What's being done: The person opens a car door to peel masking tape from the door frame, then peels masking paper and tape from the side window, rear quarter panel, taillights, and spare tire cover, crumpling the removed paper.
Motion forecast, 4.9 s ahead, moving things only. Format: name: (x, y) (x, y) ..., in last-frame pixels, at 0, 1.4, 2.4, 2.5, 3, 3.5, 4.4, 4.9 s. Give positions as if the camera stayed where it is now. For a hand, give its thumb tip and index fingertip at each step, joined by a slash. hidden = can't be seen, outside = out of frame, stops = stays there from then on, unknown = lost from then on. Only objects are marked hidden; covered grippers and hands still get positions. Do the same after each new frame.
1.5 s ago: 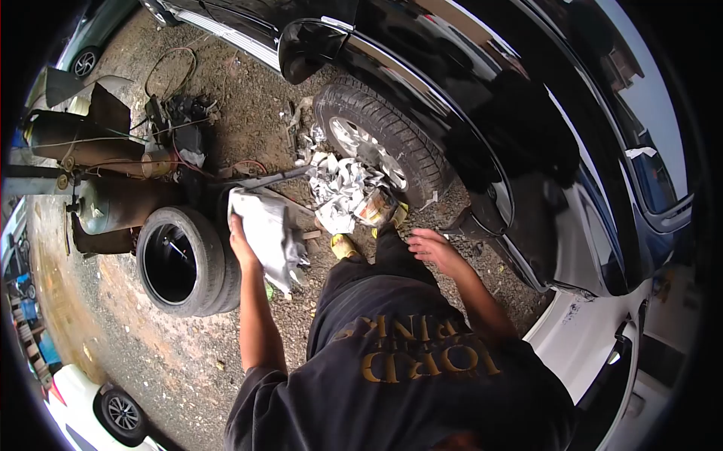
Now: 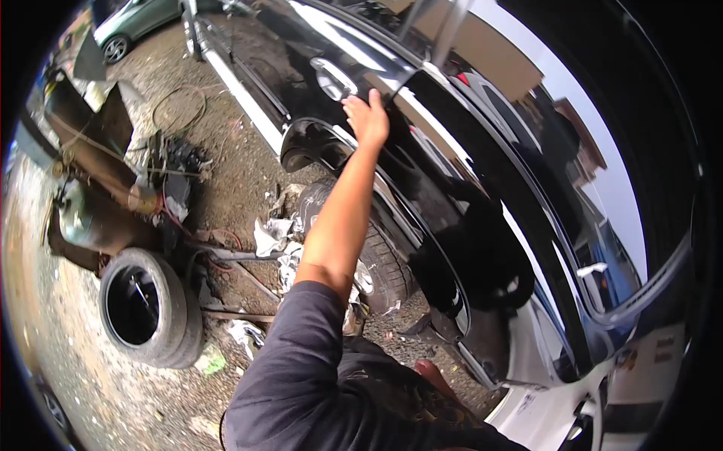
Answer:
small piece of white masking tape: (591, 269) (585, 280) (528, 375) (486, 401) hidden hidden hidden hidden
left hand: (378, 93)/(351, 98) (421, 396)/(420, 386) (442, 413)/(442, 399) (465, 418)/(467, 396) (446, 430)/(452, 426) outside outside outside
right hand: (414, 363)/(413, 365) (599, 297)/(599, 294) (548, 388)/(545, 387) (506, 409)/(502, 406) (501, 449)/(496, 437) unknown

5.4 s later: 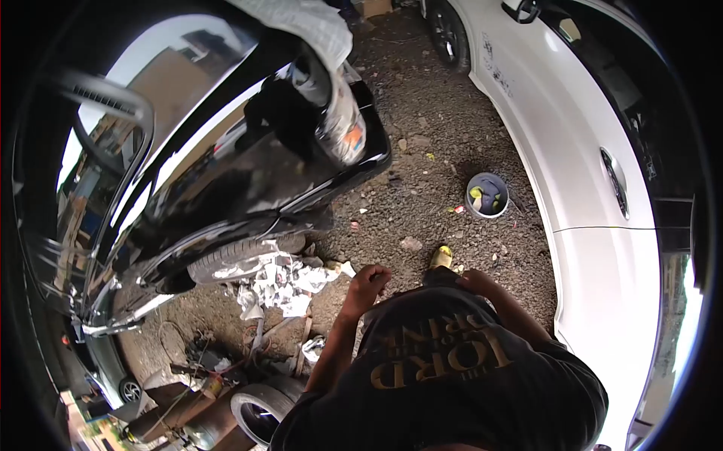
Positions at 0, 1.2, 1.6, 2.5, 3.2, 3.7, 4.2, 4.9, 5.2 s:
large newspaper sheet: (303, 23) outside outside outside (386, 15) (395, 41) hidden hidden hidden
taped newspaper piece with colour print: (342, 126) (342, 126) (342, 126) (342, 126) (342, 126) (341, 127) (341, 128) (366, 153) (372, 158)
left hand: (387, 276)/(388, 274) (376, 112)/(381, 114) (378, 73)/(382, 76) outside (398, 48)/(365, 57) (410, 91)/(401, 88) (392, 125)/(385, 115) (350, 128)/(351, 146) (378, 157)/(380, 169)
right hand: (457, 283)/(463, 282) (338, 64)/(335, 66) (346, 55)/(345, 62) outside/(369, 6) (379, 51)/(377, 58) (340, 67)/(332, 65) (342, 71)/(342, 72) (397, 133)/(394, 133) (378, 119)/(368, 116)

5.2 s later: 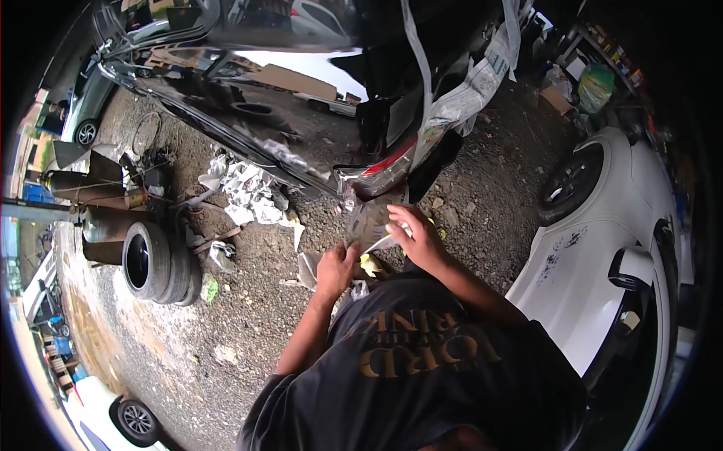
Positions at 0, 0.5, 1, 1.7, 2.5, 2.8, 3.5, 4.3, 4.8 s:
taped newspaper piece with colour print: (373, 220) (375, 226) (368, 224) (369, 220) (365, 218) (365, 217) (374, 247) (450, 186) (442, 242)
left hand: (357, 246)/(352, 251) (352, 187)/(332, 176) (329, 175)/(324, 168) (342, 174)/(339, 174) (333, 186)/(326, 186) (336, 179)/(327, 184) (347, 258)/(347, 259) (380, 236)/(383, 247) (433, 201)/(440, 208)
right hand: (391, 227)/(390, 212) (372, 252)/(377, 253) (373, 210)/(376, 198) (358, 179)/(353, 177) (366, 183)/(369, 193) (367, 178)/(370, 189) (341, 234)/(344, 206) (453, 205)/(456, 206) (475, 261)/(471, 260)

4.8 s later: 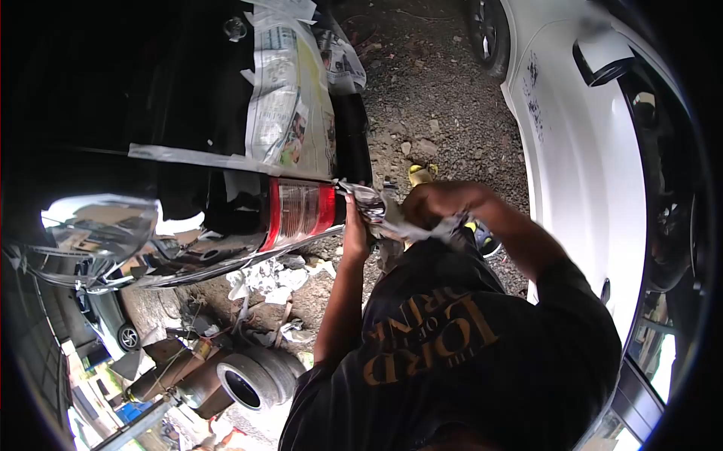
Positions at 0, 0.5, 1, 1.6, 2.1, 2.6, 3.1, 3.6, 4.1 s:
taped newspaper piece with colour print: (390, 220) (389, 222) (373, 223) (375, 249) (374, 251) (382, 205) (367, 180) (369, 78) (362, 43)
left hand: (347, 198)/(367, 189) (380, 228)/(384, 221) (362, 225)/(373, 228) (364, 256)/(362, 248) (362, 255)/(363, 240) (373, 209)/(366, 195) (354, 172)/(357, 182) (361, 75)/(358, 75) (347, 44)/(349, 43)
right hand: (424, 215)/(419, 219) (344, 177)/(341, 173) (336, 185)/(340, 190) (333, 178)/(335, 185) (336, 176)/(340, 186) (370, 200)/(368, 190) (354, 63)/(349, 69) (310, 2)/(307, 3) outside

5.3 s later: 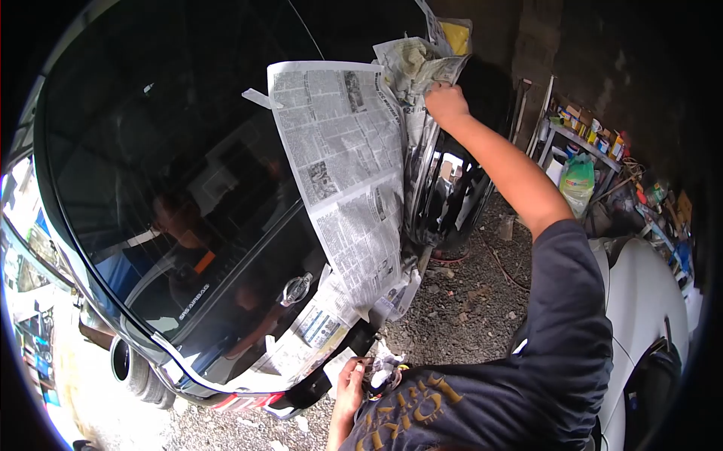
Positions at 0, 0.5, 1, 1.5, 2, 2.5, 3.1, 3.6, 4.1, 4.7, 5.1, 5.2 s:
taped newspaper piece with colour print: (382, 370) (377, 372) (377, 372) (385, 372) (394, 373) (439, 326) (474, 249) (469, 221) (490, 203) (424, 82) (440, 82) (439, 81)
thin strip of masking tape: hidden hidden hidden hidden hidden hidden hidden (457, 72) (460, 71) (471, 66) stops
right hand: (436, 100)/(437, 97) (432, 98)/(438, 92) (428, 87)/(427, 87) (445, 99)/(443, 100) (456, 67)/(456, 69) (485, 40)/(483, 42) (467, 67)/(438, 46) (462, 65)/(442, 55) (462, 68)/(443, 67) (467, 65)/(452, 46) stops

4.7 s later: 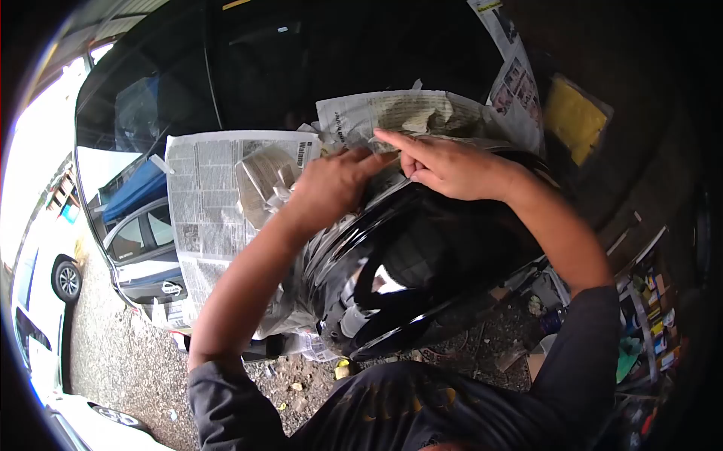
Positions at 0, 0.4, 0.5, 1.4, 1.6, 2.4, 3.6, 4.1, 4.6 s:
taped newspaper piece with colour print: (277, 192) (286, 201) (286, 200) (284, 200) (330, 200) (316, 196) (197, 274) (219, 317) (222, 360)
newspaper sheet with two photos and bold headline: (220, 220) (220, 220) (220, 220) (220, 220) (220, 220) (220, 220) (220, 220) (220, 220) (190, 254)
wrinkled newspaper with blue and yellow lettering: (339, 231) (339, 231) (339, 231) (339, 231) (339, 231) (339, 231) (338, 221) (292, 283) (249, 326)
thin strip of masking tape: (402, 180) (412, 180) (411, 180) (414, 167) (422, 127) hidden hidden hidden hidden
left hand: (359, 180)/(367, 168) (400, 188)/(398, 178) (399, 188)/(401, 180) (370, 205)/(354, 194) (349, 204)/(343, 196) (320, 222)/(323, 193) (204, 293)/(191, 264) (219, 324)/(230, 307) (219, 366)/(219, 351)
right hand: (419, 173)/(379, 131) (420, 173)/(385, 127) (420, 175)/(384, 128) (420, 162)/(395, 121) (431, 128)/(419, 90) (405, 166)/(409, 161) (308, 190)/(322, 192) (212, 342)/(212, 332) (267, 320)/(264, 302)

